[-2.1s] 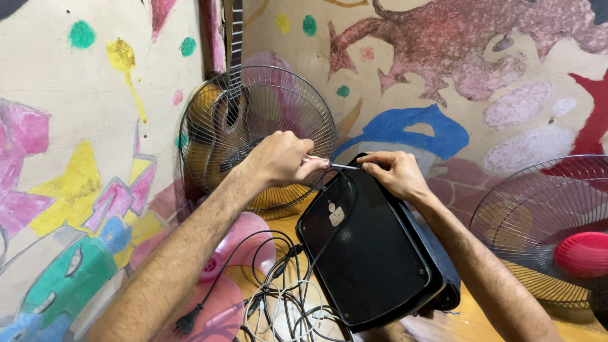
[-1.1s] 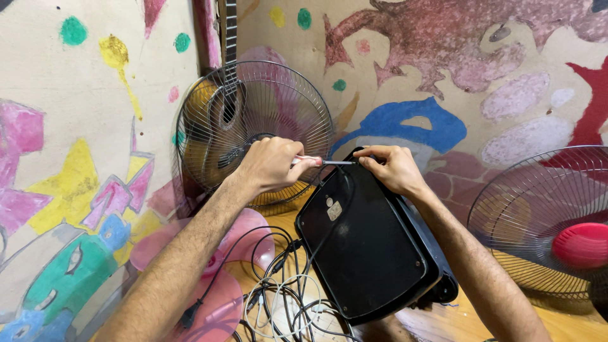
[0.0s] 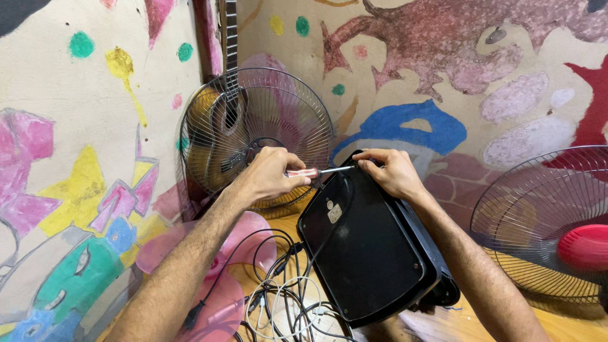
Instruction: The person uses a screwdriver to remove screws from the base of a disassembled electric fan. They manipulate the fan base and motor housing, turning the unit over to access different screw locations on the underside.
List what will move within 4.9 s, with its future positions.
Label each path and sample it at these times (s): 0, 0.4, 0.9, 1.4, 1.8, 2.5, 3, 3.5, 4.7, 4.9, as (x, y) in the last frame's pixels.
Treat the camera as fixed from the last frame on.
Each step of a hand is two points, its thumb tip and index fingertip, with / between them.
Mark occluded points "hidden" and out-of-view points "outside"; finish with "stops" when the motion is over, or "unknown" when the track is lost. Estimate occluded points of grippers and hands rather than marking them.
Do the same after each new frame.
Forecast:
screwdriver with stars-and-stripes handle: (313, 173) (314, 167) (313, 163) (316, 164) (316, 164) (316, 163) (315, 164) (314, 163) (315, 165) (316, 159)
left hand: (309, 181)/(303, 169) (315, 168)/(302, 165) (312, 166)/(297, 160) (312, 174)/(295, 161) (313, 180)/(297, 158) (309, 177)/(295, 154) (317, 172)/(297, 161) (313, 166)/(293, 166) (305, 173)/(299, 160) (309, 167)/(298, 157)

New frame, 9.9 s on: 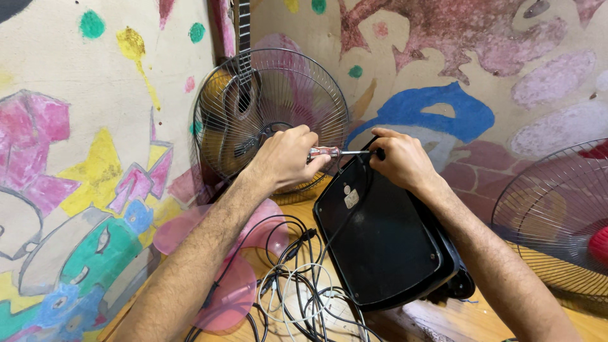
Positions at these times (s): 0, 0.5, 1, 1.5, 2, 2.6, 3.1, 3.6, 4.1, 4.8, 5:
screwdriver with stars-and-stripes handle: (333, 152) (333, 151) (333, 150) (332, 151) (329, 153) (324, 151) (261, 173) (178, 228) (162, 271) (181, 269) (182, 268)
black electric fan base: (386, 228) (387, 228) (387, 228) (387, 228) (386, 228) (386, 228) (384, 230) (371, 226) stops
left hand: (326, 157)/(307, 150) (328, 159)/(312, 148) (326, 157)/(308, 148) (324, 160)/(316, 139) (327, 155)/(310, 151) (318, 161)/(304, 147) (258, 185)/(238, 172) (178, 240)/(156, 240) (166, 281)/(146, 282) (184, 280)/(166, 280) (184, 279)/(166, 279)
right hand: (375, 159)/(373, 149) (376, 159)/(374, 149) (376, 157)/(375, 149) (375, 160)/(372, 145) (376, 154)/(372, 149) (376, 152)/(373, 149) (358, 158)/(355, 152) (262, 235)/(260, 229) (214, 266)/(210, 266) (214, 275)/(210, 266) (216, 275)/(212, 264)

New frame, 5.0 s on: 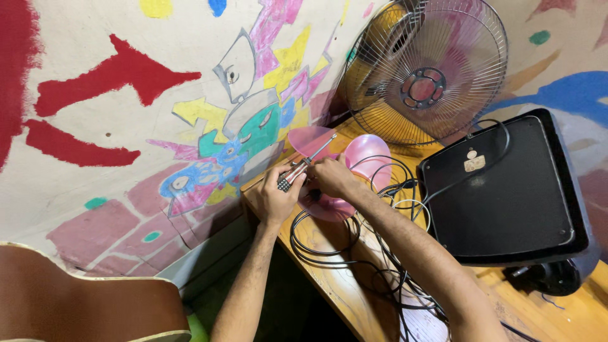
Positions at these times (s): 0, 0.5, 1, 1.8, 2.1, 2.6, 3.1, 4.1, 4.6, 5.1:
screwdriver with stars-and-stripes handle: (303, 165) (333, 155) (396, 162) (395, 161) (393, 158) (391, 161) (394, 162) (397, 177) (397, 184) (396, 188)
black electric fan base: (502, 190) (502, 190) (502, 190) (493, 186) (490, 185) (490, 188) (495, 193) (512, 208) stops
left hand: (302, 174)/(289, 169) (331, 162)/(318, 156) (392, 168)/(382, 156) (388, 165)/(383, 156) (389, 164)/(383, 154) (386, 166)/(381, 156) (388, 172)/(385, 158) (389, 181)/(383, 170) (398, 187)/(383, 178) (394, 193)/(383, 184)
right hand: (312, 188)/(312, 178) (357, 164)/(355, 159) (445, 157)/(440, 154) (442, 164)/(437, 158) (447, 161)/(439, 153) (440, 161)/(438, 157) (436, 163)/(438, 162) (442, 174)/(442, 174) (436, 176)/(437, 176) (435, 173)/(434, 172)

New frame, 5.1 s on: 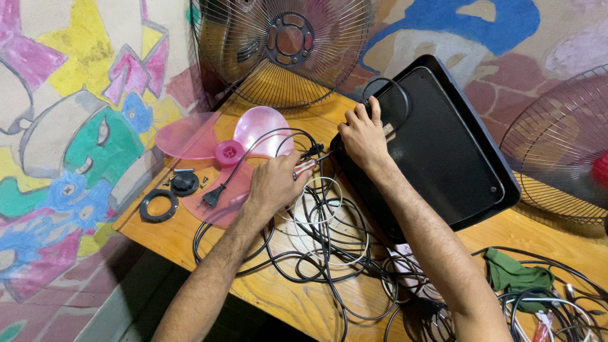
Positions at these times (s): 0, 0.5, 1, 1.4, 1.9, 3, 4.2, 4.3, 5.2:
left hand: (310, 171)/(295, 165) (311, 169)/(295, 165) (316, 168)/(298, 183) (313, 174)/(293, 170) (308, 176)/(296, 163) (311, 171)/(296, 163) (303, 170)/(293, 162) (306, 169)/(290, 167) (311, 163)/(296, 163)
right hand: (347, 131)/(346, 130) (346, 134)/(348, 132) (347, 136)/(349, 133) (347, 136)/(349, 133) (347, 137)/(349, 134) (346, 140)/(347, 137) (345, 139)/(346, 136) (347, 139)/(346, 136) (322, 166)/(317, 149)

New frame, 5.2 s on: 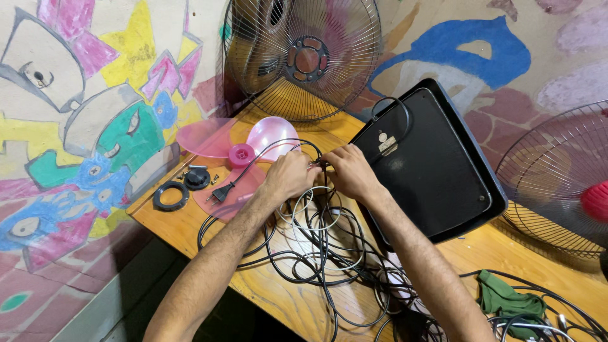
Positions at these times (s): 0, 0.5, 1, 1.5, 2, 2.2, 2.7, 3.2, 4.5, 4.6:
screwdriver with stars-and-stripes handle: (314, 166) (311, 171) (313, 167) (312, 168) (308, 168) (307, 169) (304, 164) (300, 161) (303, 157) (306, 156)
left hand: (319, 170)/(305, 169) (317, 183)/(303, 176) (308, 174)/(312, 157) (316, 175)/(308, 162) (310, 176)/(301, 157) (300, 177)/(302, 156) (310, 170)/(302, 155) (311, 159)/(299, 160) (314, 159)/(302, 143) (308, 168)/(302, 145)
right hand: (328, 174)/(325, 158) (320, 180)/(316, 166) (319, 175)/(316, 157) (316, 178)/(316, 159) (314, 174)/(311, 158) (312, 173)/(311, 159) (311, 177)/(307, 160) (311, 177)/(311, 158) (321, 167)/(311, 149) (322, 166)/(314, 151)

